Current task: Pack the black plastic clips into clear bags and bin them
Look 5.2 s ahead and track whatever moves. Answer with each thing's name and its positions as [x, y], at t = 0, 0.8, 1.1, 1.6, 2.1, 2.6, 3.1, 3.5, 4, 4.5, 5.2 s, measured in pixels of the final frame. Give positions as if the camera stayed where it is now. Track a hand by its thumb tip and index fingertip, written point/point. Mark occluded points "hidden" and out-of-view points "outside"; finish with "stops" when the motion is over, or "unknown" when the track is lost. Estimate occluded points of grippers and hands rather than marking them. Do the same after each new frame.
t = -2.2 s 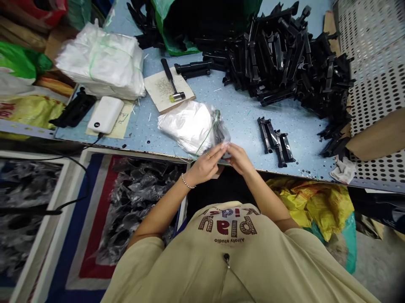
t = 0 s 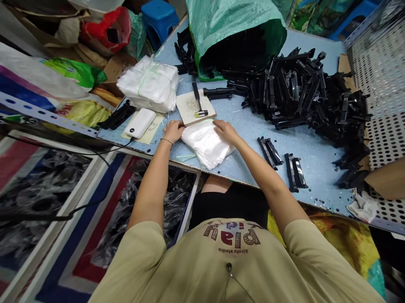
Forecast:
black plastic clip: [270, 152] [264, 150] [237, 129] [229, 126] [228, 128] [228, 156] [238, 153] [238, 147] hidden hidden hidden
black plastic clip: [296, 172] [296, 172] [296, 172] [296, 172] [296, 172] [296, 172] [296, 172] [296, 172] [296, 170] [278, 160] [241, 120]
clear plastic bag: hidden hidden hidden hidden hidden [214, 152] [221, 148] [236, 145] hidden hidden hidden
left hand: [183, 128]/[185, 127] [217, 147]/[215, 148] [214, 144]/[213, 145] [202, 139]/[207, 137] [205, 142]/[210, 143] [211, 152]/[226, 136] [209, 153]/[222, 144] [229, 173]/[248, 163] [200, 196]/[205, 188] unknown
right hand: [215, 129]/[210, 123] [265, 164]/[263, 161] [243, 141]/[235, 144] [229, 138]/[227, 140] [228, 139]/[226, 141] [234, 158]/[227, 165] [245, 157]/[230, 158] [241, 158]/[239, 163] [284, 172]/[296, 164] [276, 173]/[277, 171] [244, 134]/[238, 137]

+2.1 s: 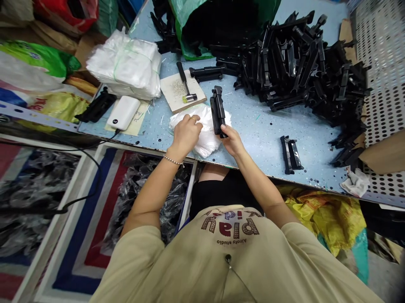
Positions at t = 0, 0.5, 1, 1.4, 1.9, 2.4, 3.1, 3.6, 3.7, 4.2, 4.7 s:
black plastic clip: [218, 111] [221, 143] [231, 138] [230, 132] hidden hidden hidden hidden hidden hidden hidden
black plastic clip: [291, 154] [291, 154] [291, 154] [291, 154] [290, 152] [273, 143] [231, 101] [237, 107] [235, 106] [234, 101] [231, 97]
clear plastic bag: hidden [206, 139] [213, 134] [229, 130] hidden hidden hidden hidden hidden hidden hidden
left hand: [196, 129]/[202, 130] [203, 139]/[217, 121] [201, 141]/[214, 130] [223, 160]/[241, 148] [194, 184]/[198, 176] unknown
right hand: [219, 124]/[218, 127] [228, 144]/[221, 151] [239, 143]/[224, 144] [235, 144]/[233, 149] [279, 155]/[292, 146] [271, 157]/[272, 155] [236, 117]/[230, 121] [241, 119]/[234, 125] [239, 117]/[232, 123] [237, 113]/[231, 119] [234, 108]/[229, 113]

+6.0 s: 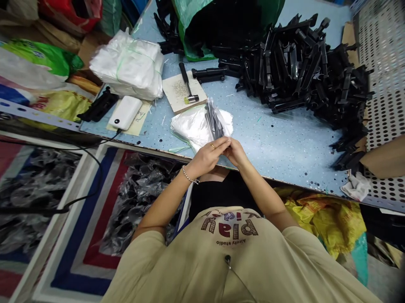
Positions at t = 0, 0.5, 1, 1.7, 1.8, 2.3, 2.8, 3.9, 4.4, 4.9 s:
black plastic clip: hidden hidden [271, 85] [253, 165] [253, 168] [256, 152] [252, 150] [269, 151] [285, 152] [285, 152]
black plastic clip: hidden hidden hidden hidden hidden [285, 126] [277, 123] [263, 148] [256, 147] [250, 152]
left hand: [214, 152]/[230, 139] [187, 192]/[184, 189] [207, 169]/[207, 156] [258, 152]/[264, 157] [260, 154]/[264, 163] [254, 140]/[255, 137] [251, 143]/[246, 130] [263, 147]/[257, 145] [259, 143]/[252, 143] [255, 144]/[250, 149]
right hand: [223, 135]/[221, 139] [245, 121]/[241, 115] [273, 99]/[267, 100] [262, 161]/[265, 154] [262, 163]/[270, 158] [246, 176]/[251, 177] [273, 131]/[275, 125] [275, 138]/[266, 154] [251, 165]/[249, 178] [247, 176]/[247, 178]

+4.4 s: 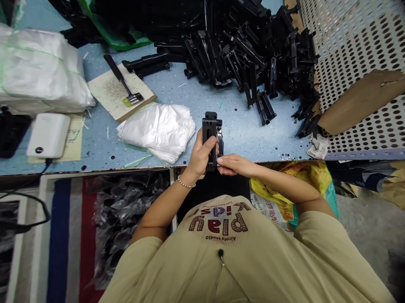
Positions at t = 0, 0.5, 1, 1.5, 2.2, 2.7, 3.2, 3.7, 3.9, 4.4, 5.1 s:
black plastic clip: [210, 141] [207, 148] [216, 154] [211, 143] [241, 136] stops
black plastic clip: [265, 108] [265, 108] [265, 108] [249, 123] [222, 148] [206, 139] [211, 145] [229, 141] stops
black plastic clip: [249, 85] [249, 85] [249, 85] [249, 85] [249, 85] [249, 85] [238, 106] [223, 136] [226, 151] [214, 139] [210, 146]
left hand: [215, 135]/[213, 135] [210, 137]/[212, 142] [219, 145]/[216, 145] [211, 135]/[208, 130] [227, 144]/[220, 128] [209, 135]/[200, 119] [212, 136]/[207, 126] [232, 142]/[227, 127] [235, 143]/[230, 137] [223, 128]/[217, 130] [207, 136]/[202, 129]
right hand: [215, 159]/[220, 171] [215, 172]/[219, 171] [224, 136]/[228, 140] unknown

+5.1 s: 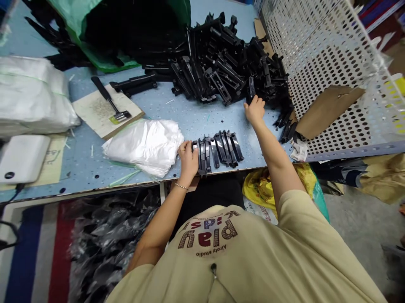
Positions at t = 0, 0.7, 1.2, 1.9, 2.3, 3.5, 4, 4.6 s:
black plastic clip: [234, 146] [234, 146] [234, 146] [234, 146] [234, 146] [234, 146] [241, 144] [250, 143]
black plastic clip: [223, 149] [223, 149] [223, 149] [223, 149] [223, 149] [223, 149] [230, 147] [238, 146]
black plastic clip: [200, 157] [197, 149] stops
black plastic clip: [251, 89] [209, 145] [206, 157] [204, 161] [207, 159] [193, 150] [198, 152] [191, 146]
left hand: [197, 147]/[192, 141] [217, 145]/[215, 134] [214, 154]/[210, 135] [212, 156]/[208, 137] [215, 159]/[208, 136] [202, 156]/[195, 132] [200, 147]/[199, 140] [176, 153]/[174, 144]
right hand: [247, 103]/[255, 97] [233, 144]/[226, 151] [220, 141]/[222, 146] [218, 140]/[222, 153] [219, 138]/[224, 155] [206, 167]/[213, 179] [232, 152]/[231, 144] [200, 165]/[200, 159]

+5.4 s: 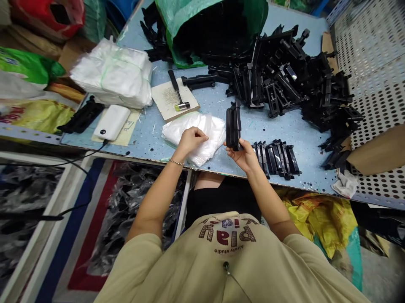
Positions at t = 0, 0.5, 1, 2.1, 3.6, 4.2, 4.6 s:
black plastic clip: [260, 158] [260, 158] [260, 158] [234, 161] [236, 117] [234, 120] [227, 119]
black plastic clip: [233, 126] [226, 116] [212, 146] hidden hidden hidden hidden
left hand: [207, 137]/[203, 138] [193, 134]/[196, 134] [192, 141]/[201, 122] [180, 184]/[174, 187] [206, 140]/[204, 136] [210, 139]/[207, 143] [207, 140]/[201, 139]
right hand: [236, 136]/[230, 141] [225, 120]/[220, 123] [221, 151]/[212, 156] [240, 159]/[224, 157] [236, 126]/[231, 133] [239, 126]/[229, 136] [228, 124]/[225, 131]

